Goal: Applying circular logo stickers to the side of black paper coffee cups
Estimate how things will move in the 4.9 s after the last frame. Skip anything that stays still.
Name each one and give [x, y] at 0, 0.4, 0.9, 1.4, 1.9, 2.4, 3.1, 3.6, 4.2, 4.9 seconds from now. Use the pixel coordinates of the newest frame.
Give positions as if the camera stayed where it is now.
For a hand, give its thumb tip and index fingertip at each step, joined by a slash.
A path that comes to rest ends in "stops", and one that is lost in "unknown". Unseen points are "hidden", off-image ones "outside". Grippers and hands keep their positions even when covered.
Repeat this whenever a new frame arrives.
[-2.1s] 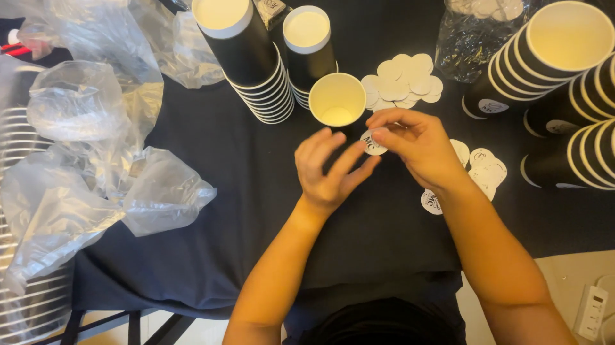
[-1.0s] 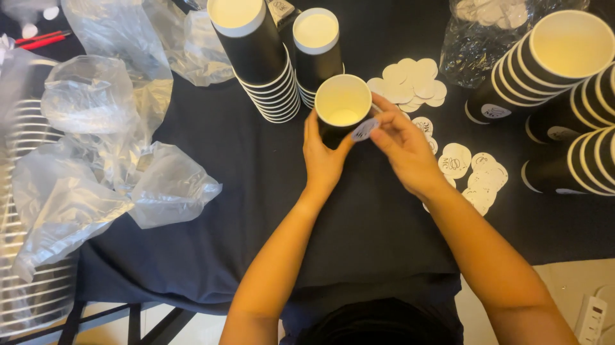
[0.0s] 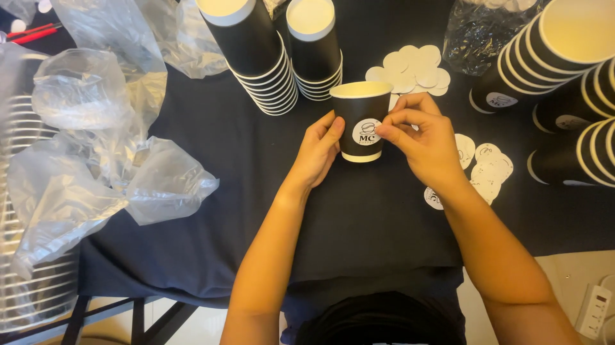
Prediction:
black paper cup: [361, 121] [362, 121] [368, 124] [374, 119] [372, 122] [378, 117] [597, 23] stops
round MC logo sticker: [366, 132] [367, 130] [369, 132] [383, 132] [372, 132] [381, 137] hidden hidden hidden hidden
black paper cup: [312, 35] [312, 35] [312, 35] [312, 35] [312, 35] [312, 35] [312, 35] [312, 35] [356, 113] [353, 116]
short stack of upside-down black cups: [315, 56] [315, 56] [315, 56] [315, 56] [315, 56] [315, 56] [315, 56] [315, 56] [348, 130] [324, 74]
left hand: [345, 119]/[354, 105] [347, 120]/[353, 104] [350, 122]/[361, 103] [356, 129]/[360, 104] [350, 123]/[367, 102] [350, 133]/[350, 101] [334, 117]/[333, 98] [335, 120]/[304, 92] [371, 162]/[340, 90] [372, 156]/[341, 111]
right hand: [378, 126]/[384, 130] [378, 126]/[385, 128] [369, 116]/[410, 109] [377, 123]/[408, 97] [383, 132]/[382, 77] [390, 125]/[412, 96] [478, 46]/[588, 38] [303, 66]/outside [333, 154]/[337, 74] [362, 152]/[387, 97]

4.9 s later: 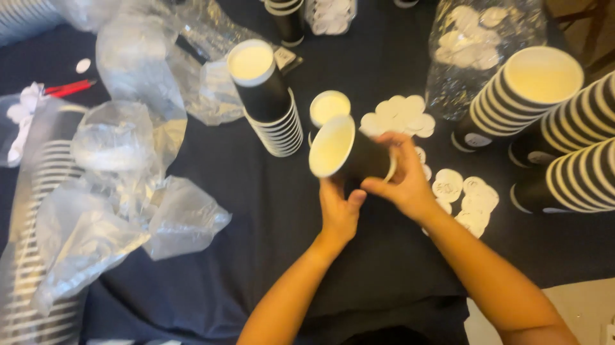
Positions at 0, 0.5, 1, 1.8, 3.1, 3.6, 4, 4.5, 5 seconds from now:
black paper cup: [352, 153] [373, 152] [355, 161] [349, 154] stops
round MC logo sticker: [415, 156] [415, 156] [415, 156] [413, 165] [371, 171] [372, 166] stops
left hand: [370, 188]/[340, 150] [375, 190]/[349, 145] [365, 190]/[345, 140] [343, 161]/[314, 139] [362, 168]/[365, 162] [379, 180]/[374, 173] [374, 179]/[375, 175] stops
right hand: [360, 185]/[380, 138] [369, 190]/[386, 153] [416, 172]/[419, 154] [419, 167]/[419, 167] [377, 175]/[379, 163] [365, 180]/[373, 177] [377, 178]/[376, 171] stops

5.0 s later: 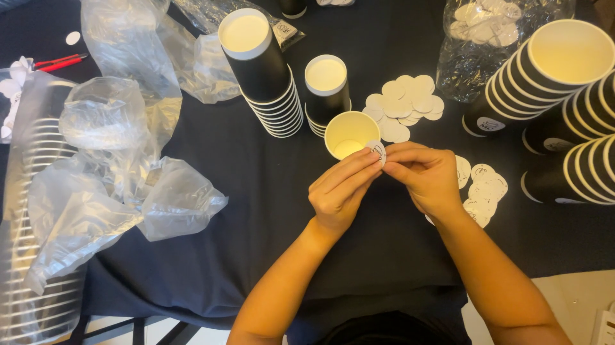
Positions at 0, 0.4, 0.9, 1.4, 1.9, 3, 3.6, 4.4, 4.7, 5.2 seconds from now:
black paper cup: [353, 138] [353, 138] [353, 138] [353, 138] [353, 138] [353, 138] [351, 141] [348, 153] [354, 173] [351, 161]
round MC logo sticker: [377, 152] [375, 150] [375, 149] [375, 149] [377, 153] [377, 158] [389, 132] [414, 144] [398, 151] [392, 132]
left hand: [381, 167]/[382, 164] [380, 165]/[381, 162] [380, 162]/[381, 159] [379, 162]/[380, 160] [385, 168]/[376, 160] [376, 171]/[369, 171] [375, 159]/[330, 132] [353, 171]/[348, 130] [352, 191]/[357, 147] [353, 183]/[355, 136]
right hand: [382, 166]/[384, 158] [381, 165]/[384, 157] [382, 163]/[384, 154] [382, 163]/[385, 156] [382, 163]/[384, 162] [377, 165]/[382, 166] [394, 138]/[390, 139] [418, 137]/[415, 146] [394, 144]/[409, 153] [399, 134]/[401, 135]

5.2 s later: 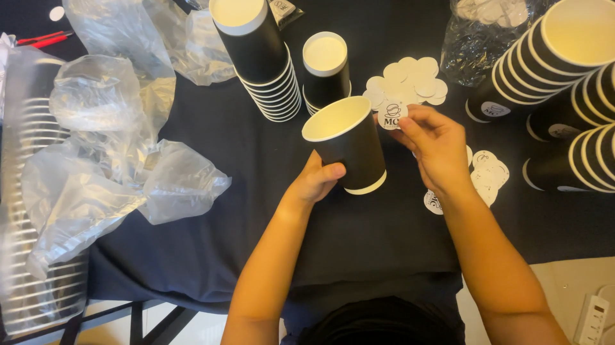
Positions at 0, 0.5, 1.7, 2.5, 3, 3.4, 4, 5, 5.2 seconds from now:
black paper cup: [349, 145] [355, 139] [355, 139] [365, 145] [359, 143] [355, 141] hidden [597, 29] [597, 29]
round MC logo sticker: [392, 115] [382, 145] [364, 150] [372, 161] [374, 156] [365, 157] hidden hidden hidden
black paper cup: [326, 69] [326, 69] [326, 69] [326, 69] [326, 69] [326, 69] [326, 69] [335, 105] [354, 101]
short stack of upside-down black cups: [327, 80] [327, 80] [327, 80] [327, 80] [327, 80] [327, 80] [327, 80] [331, 120] [346, 123]
left hand: [350, 168]/[353, 119] [339, 128]/[363, 121] [338, 129]/[359, 116] [346, 137]/[356, 120] [357, 141]/[346, 122] [335, 142]/[348, 121] [330, 130]/[320, 110] [359, 130]/[306, 94] [369, 139]/[326, 96]
right hand: [399, 117]/[401, 119] [393, 141]/[398, 145] [374, 148]/[381, 155] [389, 146]/[384, 111] [360, 154]/[378, 110] [374, 154]/[374, 106] unknown

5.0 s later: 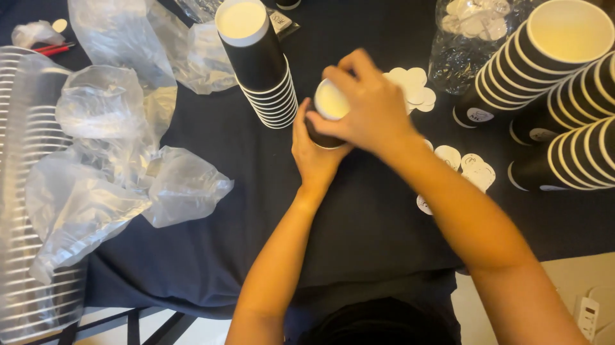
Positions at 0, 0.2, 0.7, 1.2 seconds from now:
black paper cup: [332, 111] [349, 107] [367, 98] [353, 120]
short stack of upside-down black cups: [328, 126] [342, 128] [339, 134] [325, 95]
left hand: [354, 135]/[304, 101] [364, 143]/[323, 102] [359, 144]/[325, 102] [337, 147]/[322, 129]
right hand: [314, 113]/[328, 79] [333, 107]/[348, 74] [360, 103]/[374, 52] [361, 149]/[395, 119]

